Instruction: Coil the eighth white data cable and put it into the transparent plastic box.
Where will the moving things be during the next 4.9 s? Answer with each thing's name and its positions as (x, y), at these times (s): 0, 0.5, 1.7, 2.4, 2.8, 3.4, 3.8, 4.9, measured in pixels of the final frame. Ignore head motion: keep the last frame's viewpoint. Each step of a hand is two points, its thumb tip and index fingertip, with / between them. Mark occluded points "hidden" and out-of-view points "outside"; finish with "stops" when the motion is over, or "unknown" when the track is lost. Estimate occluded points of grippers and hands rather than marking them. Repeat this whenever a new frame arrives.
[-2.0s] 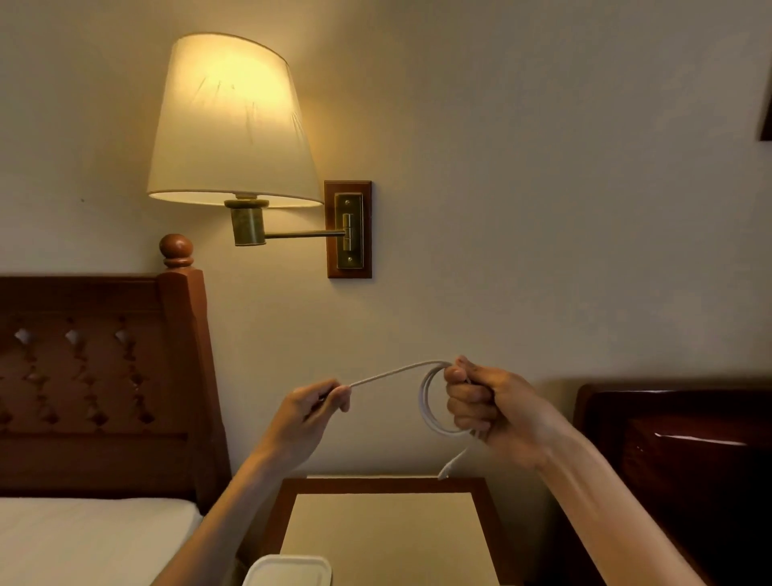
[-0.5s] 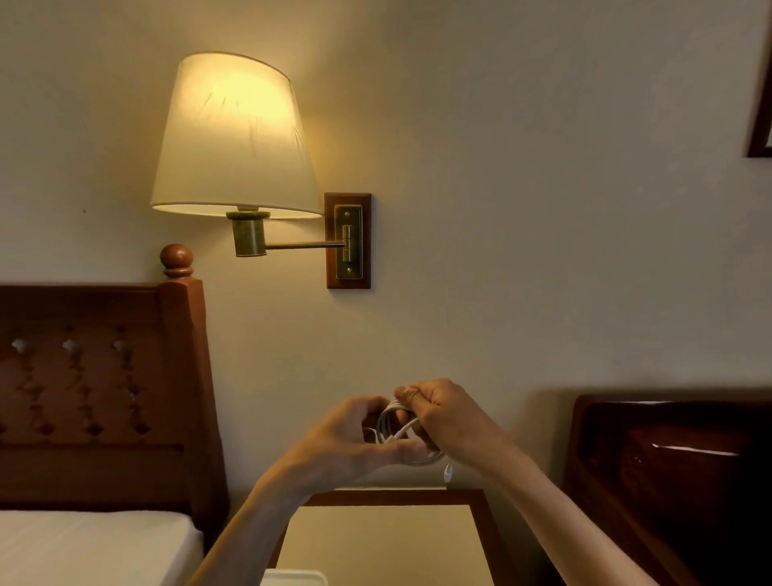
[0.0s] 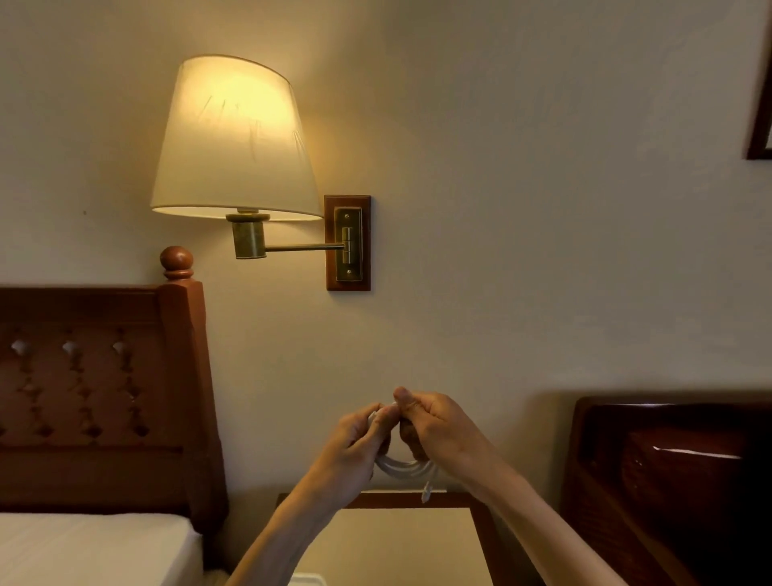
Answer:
white data cable: (401, 459) (404, 413) (385, 400) (388, 404) (392, 421) (407, 443) (384, 416) (384, 402)
left hand: (397, 407)/(400, 436) (387, 389)/(397, 422) (360, 369)/(361, 408) (359, 369)/(390, 393) (386, 396)/(381, 381) (388, 415)/(401, 411) (360, 390)/(368, 412) (359, 388)/(377, 404)
right hand: (394, 386)/(392, 426) (423, 376)/(410, 376) (420, 389)/(408, 385) (406, 382)/(389, 380) (398, 388)/(387, 387) (409, 400)/(400, 413) (418, 411)/(407, 419) (394, 388)/(400, 375)

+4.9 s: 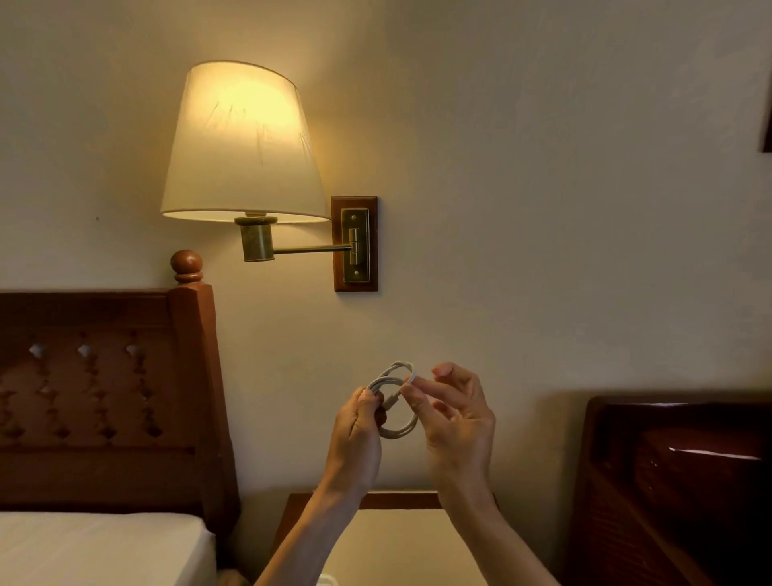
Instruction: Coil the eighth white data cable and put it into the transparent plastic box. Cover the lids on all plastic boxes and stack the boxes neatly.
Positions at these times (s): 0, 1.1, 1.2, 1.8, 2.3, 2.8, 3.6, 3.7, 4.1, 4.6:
white data cable: (393, 404) (390, 411) (390, 413) (379, 436) (320, 556) outside outside outside outside hidden
white plastic lid: (327, 581) (327, 581) (327, 581) (327, 581) (327, 581) (327, 581) (224, 585) (228, 583) outside outside
left hand: (368, 389)/(386, 405) (373, 387)/(371, 410) (369, 396)/(369, 416) (361, 415)/(380, 434) (312, 567)/(311, 556) outside outside outside outside outside
right hand: (403, 389)/(408, 376) (411, 433)/(421, 399) (414, 434)/(416, 402) (402, 429)/(393, 421) (352, 529)/(338, 539) outside outside outside/(315, 584) outside outside

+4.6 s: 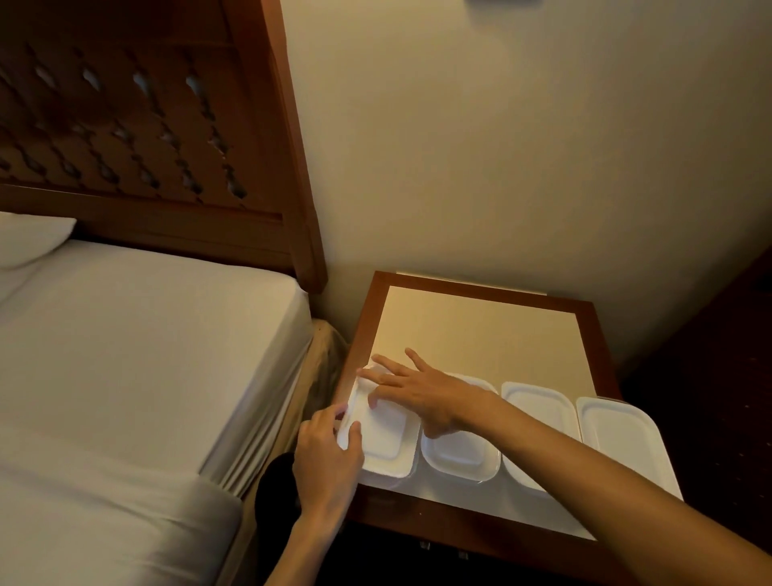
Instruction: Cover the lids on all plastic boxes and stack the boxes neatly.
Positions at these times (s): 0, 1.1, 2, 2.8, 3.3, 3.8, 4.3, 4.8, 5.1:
white plastic lid: (381, 423) (405, 411) (411, 490) hidden hidden hidden hidden hidden hidden
transparent plastic box: (381, 466) (381, 466) (395, 495) (459, 468) (449, 470) stops
plastic box with white lid: (461, 440) (461, 440) (461, 440) (495, 413) (487, 453) (498, 511) stops
plastic box with white lid: (542, 425) (542, 425) (542, 425) (542, 425) (542, 425) (554, 428) (476, 387) (512, 481) (512, 481)
left hand: (359, 416)/(348, 402) (368, 426)/(373, 383) (385, 430)/(379, 390) (447, 415)/(434, 366) (385, 426)/(376, 389) stops
right hand: (406, 433)/(364, 396) (368, 490)/(400, 400) (374, 487)/(394, 395) (466, 451)/(448, 404) (433, 449)/(441, 393) (512, 466)/(514, 422) (428, 447)/(425, 387) (551, 414)/(598, 386) (565, 433)/(626, 419)

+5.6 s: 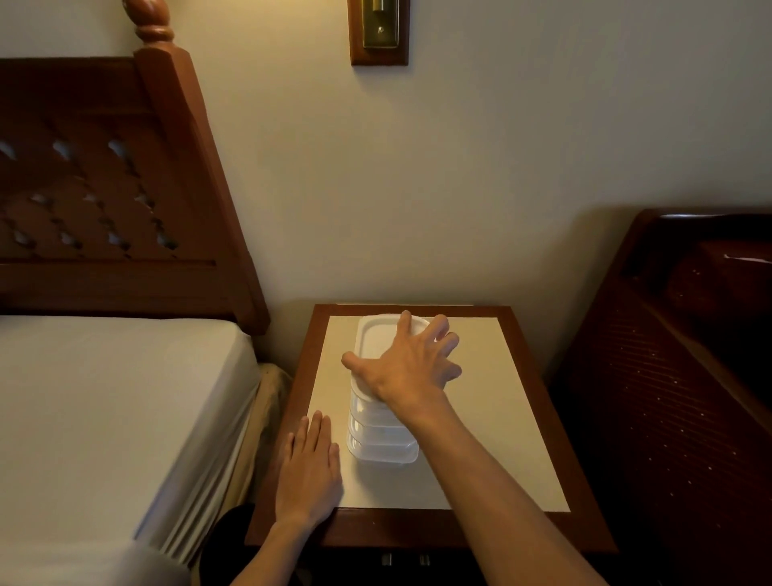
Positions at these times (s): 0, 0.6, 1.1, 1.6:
transparent plastic box: (382, 453) (382, 453) (385, 430) (363, 353)
plastic box with white lid: (382, 435) (382, 435) (393, 388) (359, 310)
plastic box with white lid: (376, 414) (376, 414) (395, 370) (358, 295)
plastic box with white lid: (392, 352) (392, 369) (386, 360) (360, 303)
left hand: (333, 443)/(323, 411) (348, 382)/(353, 383) (337, 390)/(347, 392) (331, 366)/(323, 362)
right hand: (346, 352)/(409, 311) (407, 477)/(427, 474) (418, 430)/(408, 448) (405, 342)/(397, 353)

